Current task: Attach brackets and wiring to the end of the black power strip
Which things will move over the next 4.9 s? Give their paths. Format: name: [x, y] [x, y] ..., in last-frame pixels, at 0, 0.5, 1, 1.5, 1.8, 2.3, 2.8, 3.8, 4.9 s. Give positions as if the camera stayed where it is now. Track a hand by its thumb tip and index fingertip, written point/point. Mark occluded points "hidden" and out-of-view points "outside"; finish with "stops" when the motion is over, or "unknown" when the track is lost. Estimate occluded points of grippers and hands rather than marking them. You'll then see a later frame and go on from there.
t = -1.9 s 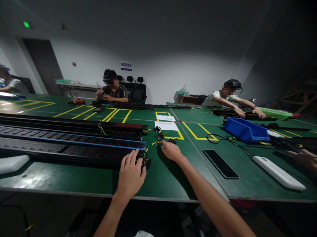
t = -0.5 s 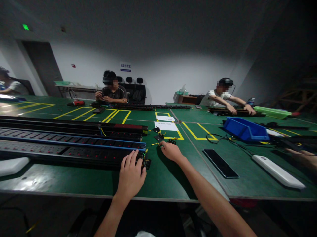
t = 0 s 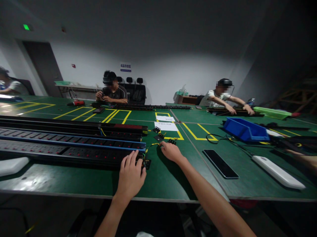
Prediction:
short yellow-green wire: [156, 144] [156, 144] [156, 144] [159, 137] [161, 136] [162, 136] [162, 136] [156, 139] [161, 140]
right hand: [164, 147]/[161, 144] [164, 147]/[161, 145] [162, 147]/[161, 148] [161, 140]/[162, 142] [161, 141]/[163, 140] [162, 140]/[164, 140] [162, 140]/[164, 141] [159, 144]/[159, 141] [162, 141]/[163, 142]

